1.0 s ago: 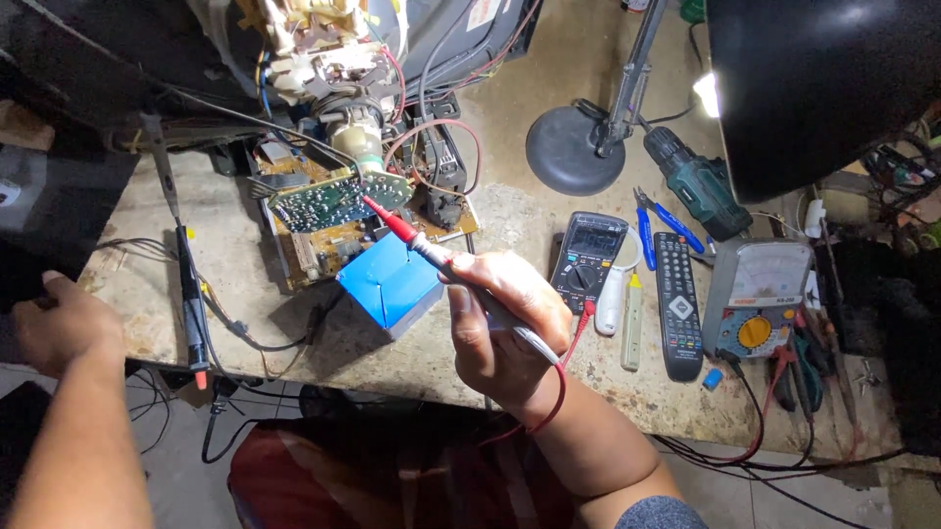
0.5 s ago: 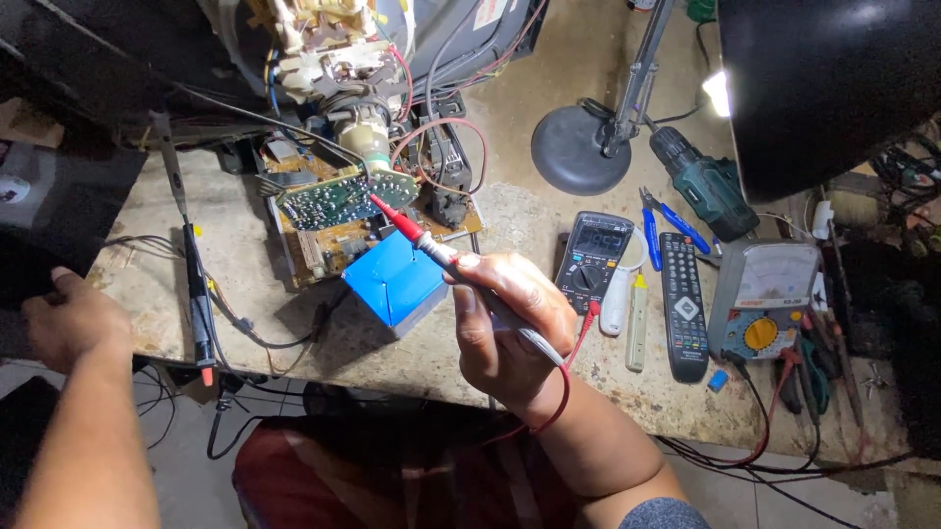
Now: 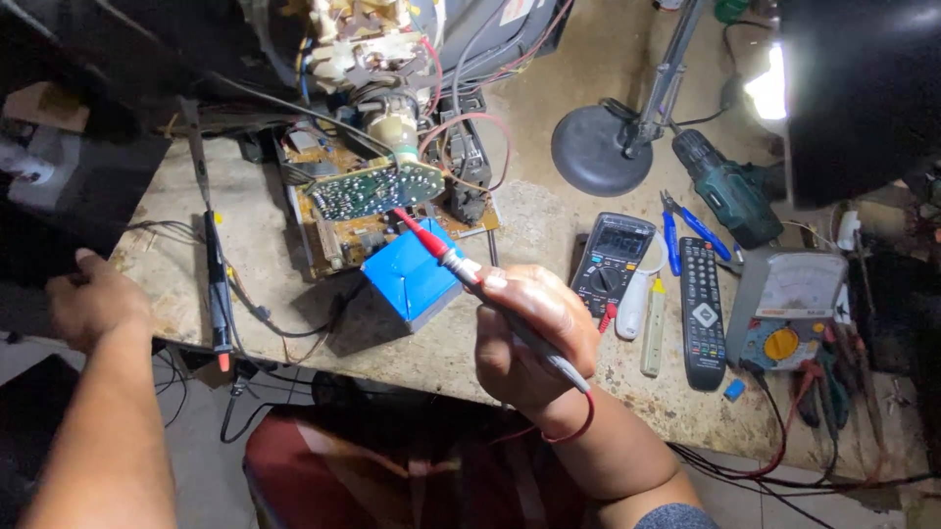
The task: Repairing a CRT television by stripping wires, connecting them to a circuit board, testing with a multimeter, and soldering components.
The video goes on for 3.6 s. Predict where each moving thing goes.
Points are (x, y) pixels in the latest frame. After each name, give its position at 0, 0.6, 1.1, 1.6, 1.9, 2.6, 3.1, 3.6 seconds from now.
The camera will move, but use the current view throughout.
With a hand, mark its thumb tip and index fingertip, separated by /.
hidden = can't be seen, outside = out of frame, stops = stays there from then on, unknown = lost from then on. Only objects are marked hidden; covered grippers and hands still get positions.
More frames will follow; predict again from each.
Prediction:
red and grey multimeter probe: (493, 300) (508, 282) (504, 281) (505, 280) (496, 279) (498, 280) (502, 296) (466, 293)
right hand: (492, 304)/(493, 287) (510, 284)/(511, 269) (505, 284)/(508, 266) (505, 282)/(504, 262) (495, 286)/(495, 267) (494, 291)/(495, 265) (500, 294)/(501, 285) (460, 297)/(468, 286)

